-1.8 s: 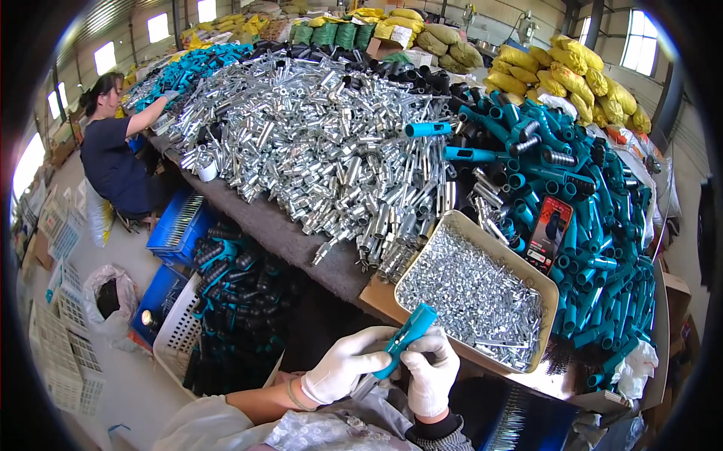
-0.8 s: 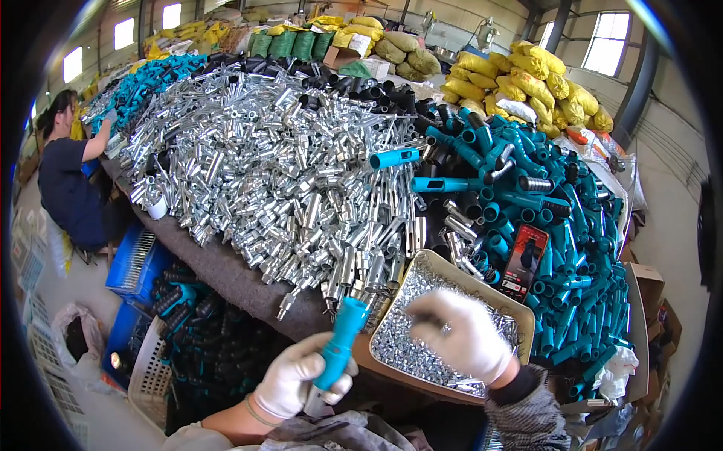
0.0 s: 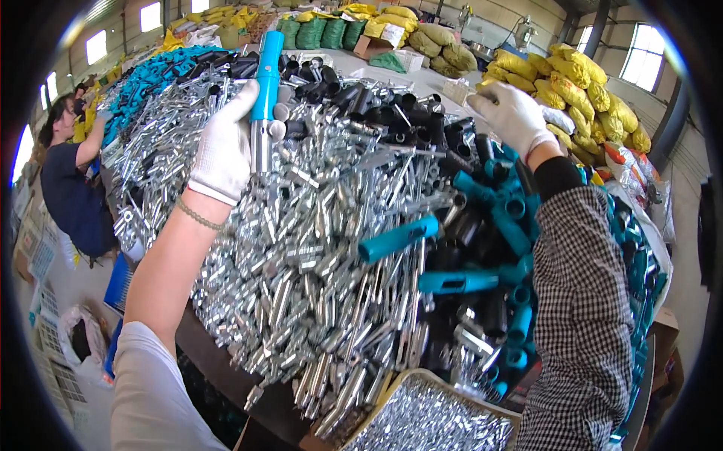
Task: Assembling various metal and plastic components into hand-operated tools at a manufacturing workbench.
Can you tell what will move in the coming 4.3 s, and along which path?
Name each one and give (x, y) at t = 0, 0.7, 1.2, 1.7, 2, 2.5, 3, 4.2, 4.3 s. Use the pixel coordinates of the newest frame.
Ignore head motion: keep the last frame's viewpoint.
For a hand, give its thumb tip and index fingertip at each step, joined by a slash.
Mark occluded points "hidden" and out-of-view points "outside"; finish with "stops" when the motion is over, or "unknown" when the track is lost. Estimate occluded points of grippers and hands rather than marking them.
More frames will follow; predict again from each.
teal tool body with metal barrel: (265, 88) (342, 57) (395, 85) (428, 135) (426, 120) (376, 80) (379, 93) (245, 368) (241, 366)
bunch of black sleeves: (390, 113) (390, 113) (414, 134) (429, 193) (416, 185) stops
left hand: (248, 82)/(274, 85) (335, 52)/(344, 58) (387, 76)/(395, 87) (420, 129)/(423, 140) (418, 110)/(415, 128) (373, 75)/(376, 82) (373, 87)/(379, 96) (223, 356)/(241, 358) (224, 359)/(242, 359)
right hand: (470, 98)/(483, 98) (433, 91)/(436, 97) (433, 115)/(436, 115) (443, 177)/(440, 172) (477, 150)/(470, 153) (387, 98)/(391, 101) (400, 118)/(401, 125) (315, 440)/(302, 417) (316, 435)/(303, 411)

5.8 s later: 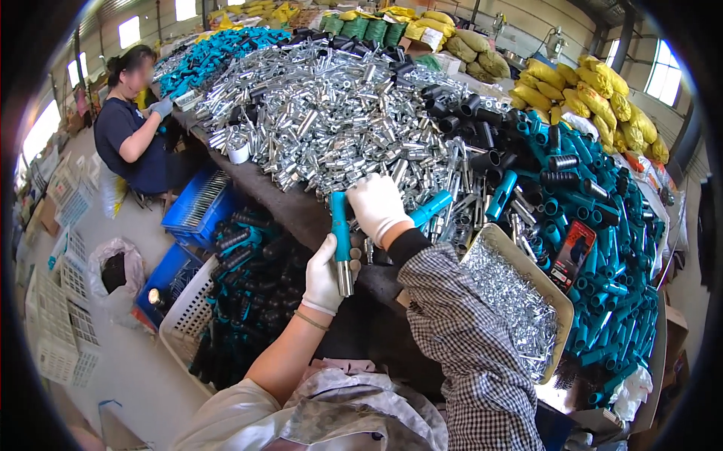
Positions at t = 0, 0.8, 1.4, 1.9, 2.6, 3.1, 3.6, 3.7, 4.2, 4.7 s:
teal tool body with metal barrel: (340, 232) (414, 388) (441, 411) (469, 400) (431, 401) (420, 401) (426, 396) (426, 393) (434, 401) (389, 369)
black grip sleeve: hidden (465, 389) (490, 398) (476, 406) (451, 404) (443, 401) (449, 393) (449, 390) (455, 405) (414, 369)
black coil spring: hidden hidden hidden hidden hidden hidden (556, 380) (560, 377) (512, 375) (447, 366)
left hand: (328, 232)/(348, 236) (407, 385)/(413, 382) (449, 406)/(452, 404) (472, 409)/(470, 378) (440, 424)/(457, 393) (436, 424)/(447, 390) (444, 416)/(450, 379) (445, 415)/(452, 378) (443, 422)/(461, 388) (412, 395)/(423, 354)
right hand: (358, 200)/(360, 199) (457, 404)/(478, 386) (498, 409)/(507, 383) (471, 421)/(485, 390) (557, 377)/(557, 369) (556, 375)/(557, 368) (569, 355)/(575, 349) (576, 357)/(580, 350) (467, 392)/(475, 385) (520, 279)/(524, 265)

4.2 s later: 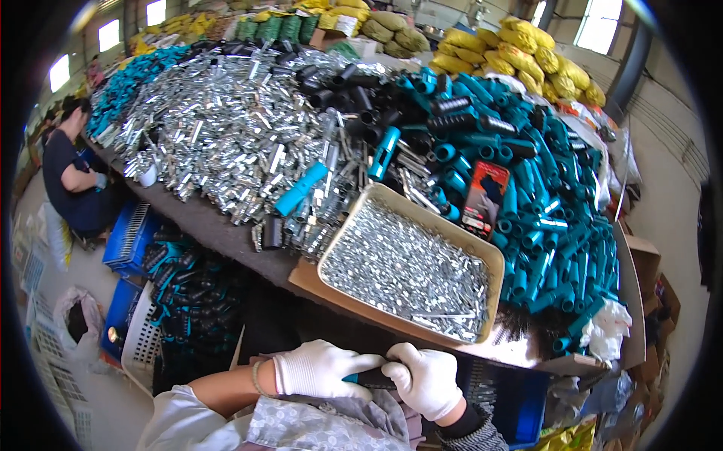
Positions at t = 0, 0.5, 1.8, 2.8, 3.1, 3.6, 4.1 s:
teal tool body with metal barrel: (351, 378) (296, 351) (304, 367) (317, 375) (297, 387) (327, 369) (314, 365)
black grip sleeve: (376, 379) (321, 347) (334, 363) (349, 382) (340, 399) (355, 377) (340, 374)
black coil spring: (438, 337) (355, 339) (372, 360) hidden hidden hidden hidden
teal pistol-grip handle: hidden hidden (443, 334) (407, 393) (421, 384) (406, 396) (383, 398)
left hand: (370, 399)/(382, 360) (323, 374)/(330, 330) (328, 390)/(335, 349) (332, 407)/(347, 371) (324, 407)/(338, 398) (334, 388)/(353, 359) (301, 370)/(312, 359)
right hand: (382, 364)/(393, 355) (408, 231)/(409, 215) (468, 331)/(440, 320) (396, 414)/(389, 374) (388, 419)/(363, 410) (387, 405)/(383, 373) (379, 387)/(363, 373)

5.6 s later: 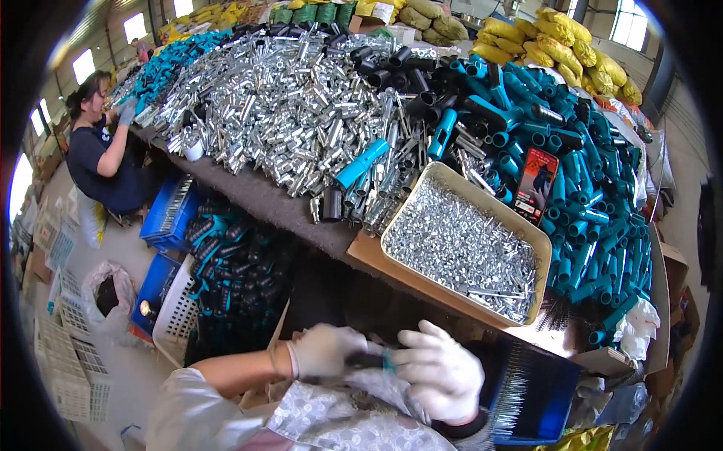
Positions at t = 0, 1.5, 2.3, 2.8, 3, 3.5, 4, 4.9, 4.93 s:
teal tool body with metal barrel: (348, 359) (400, 345) (404, 353) (407, 365) (403, 352) (410, 369) (409, 385) (404, 379) (406, 379)
black grip sleeve: (368, 360) hidden hidden hidden hidden hidden hidden (420, 396) (422, 397)
teal pistol-grip handle: (390, 361) (457, 375) (483, 380) (469, 378) (486, 378) (477, 384) (419, 399) (448, 403) (450, 403)
small metal nozzle fitting: hidden (359, 298) (375, 328) (368, 340) (366, 327) (375, 342) (388, 361) (375, 348) (376, 346)
left hand: (360, 361)/(366, 350) (351, 288)/(353, 282) (375, 323)/(375, 321) (376, 342)/(378, 336) (373, 330)/(373, 327) (379, 364)/(384, 341) (374, 365)/(397, 364) (378, 358)/(383, 347) (378, 358)/(383, 347)
right hand: (429, 365)/(415, 357) (381, 346)/(390, 317) (388, 356)/(397, 332) (384, 368)/(387, 342) (384, 357)/(393, 334) (387, 377)/(387, 351) (402, 375)/(383, 377) (538, 249)/(537, 230) (544, 241)/(542, 221)

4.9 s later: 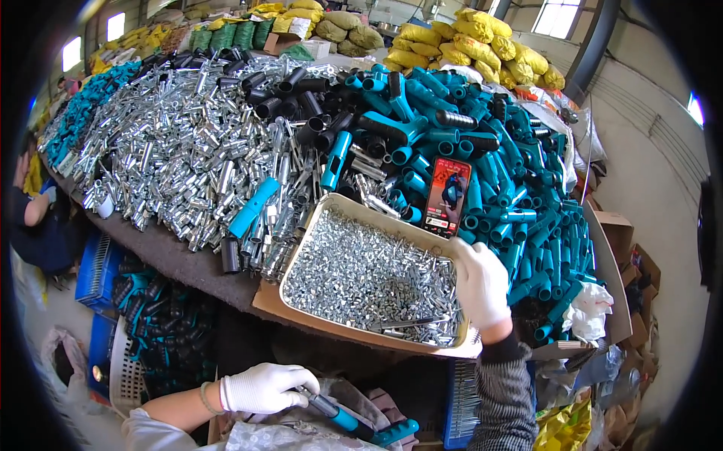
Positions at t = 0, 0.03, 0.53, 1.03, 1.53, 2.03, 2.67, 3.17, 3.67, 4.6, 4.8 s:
teal tool body with metal barrel: (342, 418) (344, 419) (335, 419) (330, 426) (338, 413) (337, 412) (339, 418) (403, 398) hidden hidden hidden
black grip sleeve: (364, 432) (365, 432) (360, 431) (355, 437) hidden hidden hidden (356, 404) hidden hidden hidden
teal pistol-grip handle: (394, 433) (396, 433) (395, 433) (378, 447) hidden hidden hidden (301, 407) (324, 401) (314, 377) (325, 372)
small metal nozzle fitting: (305, 393) (305, 391) (293, 394) (287, 399) (294, 400) (302, 400) (312, 412) (489, 376) hidden hidden hidden
left hand: (310, 403)/(313, 391) (311, 403)/(313, 391) (296, 404)/(307, 395) (294, 409)/(300, 400) (316, 407)/(320, 399) (310, 407)/(317, 393) (317, 429)/(330, 414) (307, 424)/(319, 387) (318, 419)/(328, 395) (321, 385)/(316, 368) (333, 382)/(323, 365)
right hand: (458, 265)/(454, 246) (465, 255)/(460, 235) (361, 355)/(330, 332) (369, 442)/(356, 418) (321, 421)/(326, 404) (328, 420)/(328, 404) (336, 426)/(329, 424) (488, 379)/(467, 375) (331, 373)/(330, 369) (321, 356)/(319, 351) (324, 361)/(323, 356)

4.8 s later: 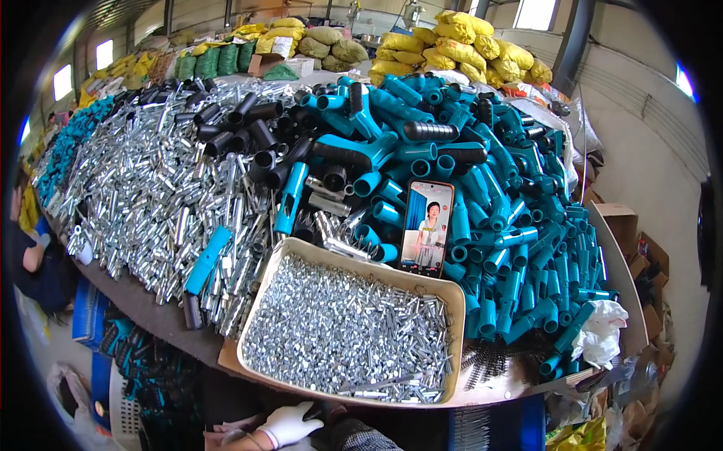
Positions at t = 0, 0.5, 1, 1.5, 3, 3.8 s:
right hand: (320, 395)/(319, 389) (318, 396)/(319, 388) (313, 399)/(318, 391) (313, 398)/(319, 389) (305, 392)/(310, 390) (308, 398)/(313, 390)

